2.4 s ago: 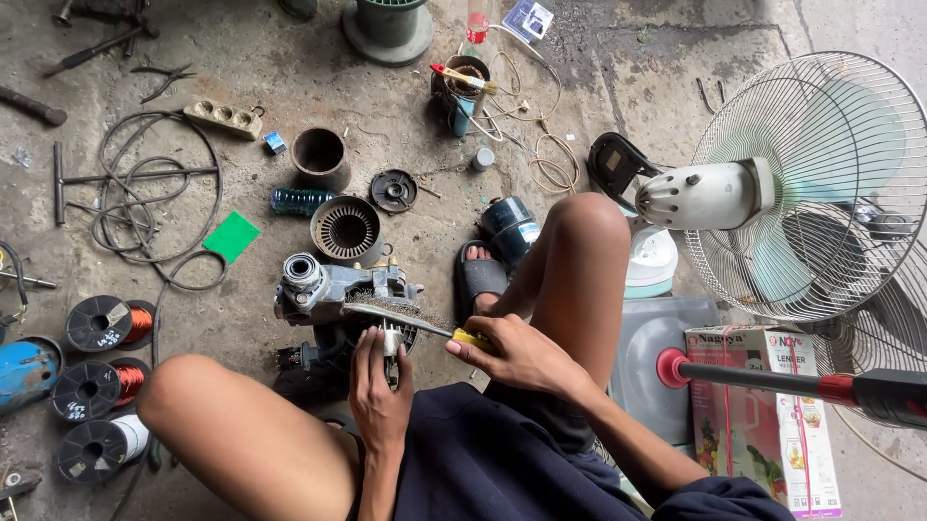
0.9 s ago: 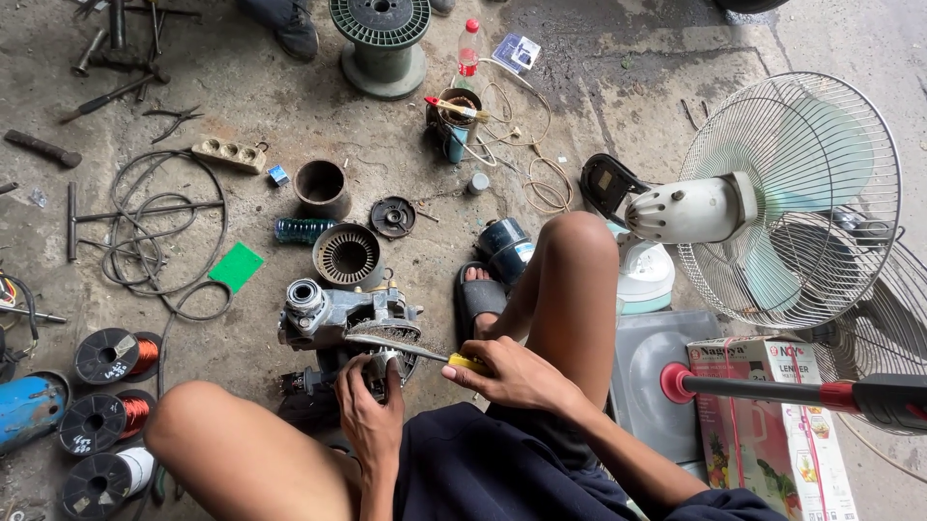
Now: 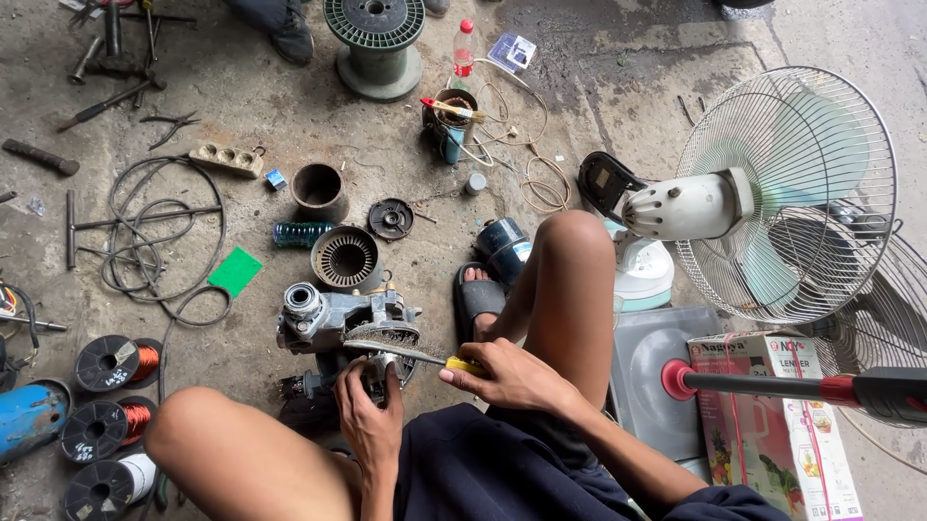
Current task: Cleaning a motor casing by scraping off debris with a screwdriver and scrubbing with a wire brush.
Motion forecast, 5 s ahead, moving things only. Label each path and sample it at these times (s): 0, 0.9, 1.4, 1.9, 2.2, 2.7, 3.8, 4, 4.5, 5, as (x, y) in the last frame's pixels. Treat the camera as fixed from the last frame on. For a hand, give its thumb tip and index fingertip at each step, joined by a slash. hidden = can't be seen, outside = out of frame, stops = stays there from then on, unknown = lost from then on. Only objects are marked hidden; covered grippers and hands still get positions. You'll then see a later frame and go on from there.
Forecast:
wire brush with yellow handle: (416, 353) (415, 355) (413, 356) (411, 357) (410, 356) (408, 360) (405, 357) (407, 340) (386, 356) (383, 356)
left hand: (393, 370)/(366, 363) (388, 372)/(369, 362) (388, 372)/(370, 362) (367, 372)/(345, 367) (374, 374)/(362, 379) (374, 375)/(372, 392) (384, 377)/(375, 385) (392, 376)/(373, 366) (412, 364)/(371, 370) (418, 361)/(404, 384)
right hand: (441, 376)/(466, 373) (440, 379)/(466, 376) (439, 380)/(465, 378) (437, 381)/(462, 376) (436, 382)/(460, 375) (435, 383)/(457, 373) (433, 379)/(453, 368) (438, 365)/(458, 349) (409, 372)/(444, 362) (409, 373)/(433, 366)

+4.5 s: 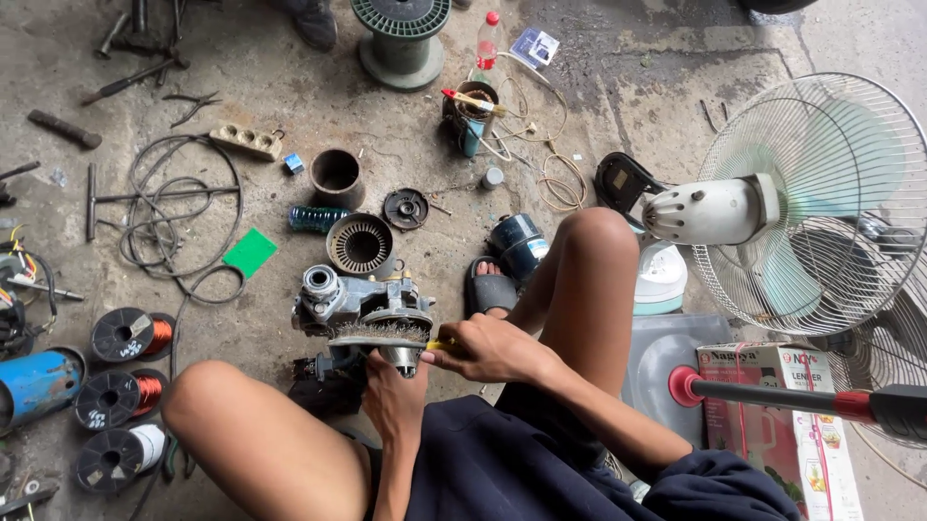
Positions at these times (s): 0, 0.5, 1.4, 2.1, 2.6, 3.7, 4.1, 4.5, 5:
wire brush with yellow handle: (401, 342) (397, 341) (382, 344) (387, 349) (379, 340) (373, 355) (402, 349) (395, 344) (389, 350)
left hand: (424, 352)/(383, 356) (431, 350)/(415, 372) (419, 361)/(417, 368) (423, 371)/(427, 384) (420, 367)/(423, 359) (423, 363)/(405, 383) (424, 360)/(401, 372) (425, 366)/(411, 374) (426, 365)/(415, 378)
right hand: (424, 358)/(458, 351) (423, 360)/(446, 355) (406, 359)/(436, 360) (404, 362)/(433, 365) (414, 355)/(438, 354) (405, 361)/(444, 371) (419, 357)/(461, 364) (418, 355)/(447, 361) (416, 362)/(453, 370)

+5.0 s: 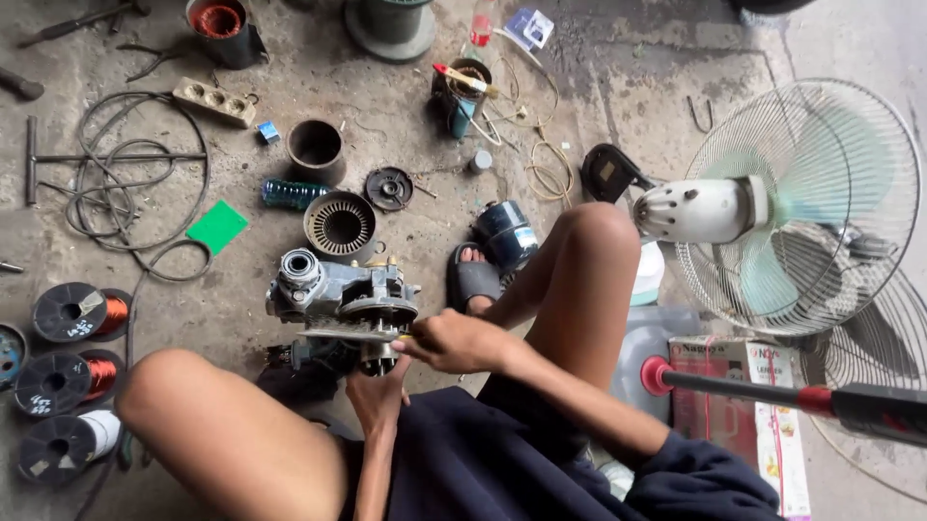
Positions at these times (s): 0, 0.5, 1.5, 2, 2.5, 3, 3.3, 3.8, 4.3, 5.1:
wire brush with yellow handle: (371, 336) (373, 328) (405, 317) (401, 318) (390, 326) (389, 304) (386, 295) (351, 302) (381, 320) (333, 329)
metal motor casing with rotor: (349, 298) (339, 294) (342, 296) (343, 295) (341, 297) (316, 294) (303, 284) (320, 272) (292, 308) (307, 294)
left hand: (408, 350)/(395, 363) (395, 355)/(393, 358) (384, 335)/(386, 346) (344, 335)/(379, 337) (360, 357)/(352, 347) (378, 348)/(361, 350) (380, 337)/(346, 342) (377, 330)/(348, 316) (361, 364)/(345, 349) (371, 357)/(358, 343)
right hand: (400, 349)/(437, 356) (406, 345)/(428, 351) (438, 341)/(457, 339) (437, 342)/(452, 326) (430, 344)/(446, 355) (432, 317)/(460, 324) (431, 304)/(446, 310) (396, 312)/(424, 321) (414, 325)/(439, 328) (373, 344)/(403, 350)

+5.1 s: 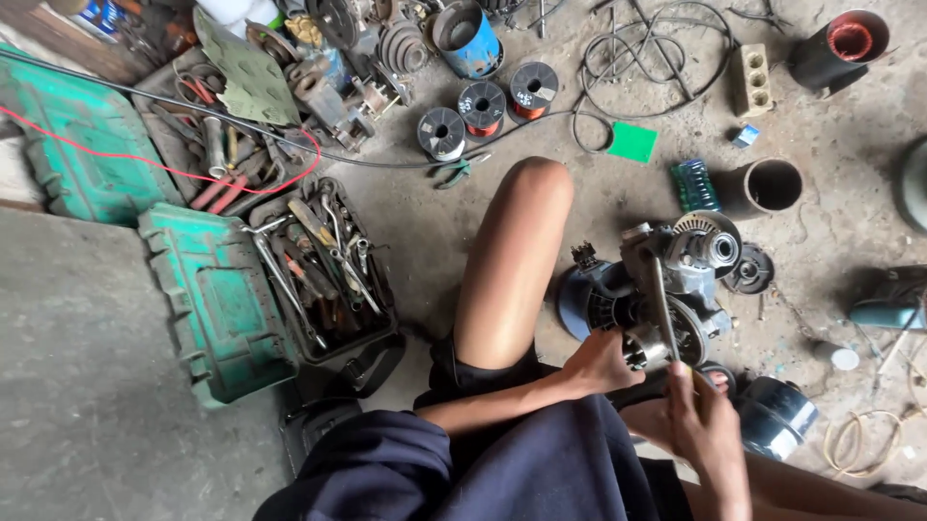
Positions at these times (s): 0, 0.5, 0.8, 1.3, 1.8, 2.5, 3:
wire brush with yellow handle: (669, 330) (681, 355) (689, 385) (699, 361) (684, 384) (846, 393) (773, 353)
metal motor casing with rotor: (678, 292) (653, 300) (670, 325) (684, 326) (669, 323) (673, 300) (687, 306)
left hand: (636, 368)/(643, 352) (630, 378)/(622, 365) (635, 397)/(621, 386) (648, 404)/(631, 397) (641, 400)/(615, 384) (663, 378)/(637, 336) (666, 373)/(646, 369)
right hand: (679, 374)/(670, 402) (699, 396)/(683, 414) (705, 425)/(687, 446) (706, 401)/(686, 424) (693, 419)/(676, 444) (851, 435)/(848, 463) (783, 365)/(795, 393)

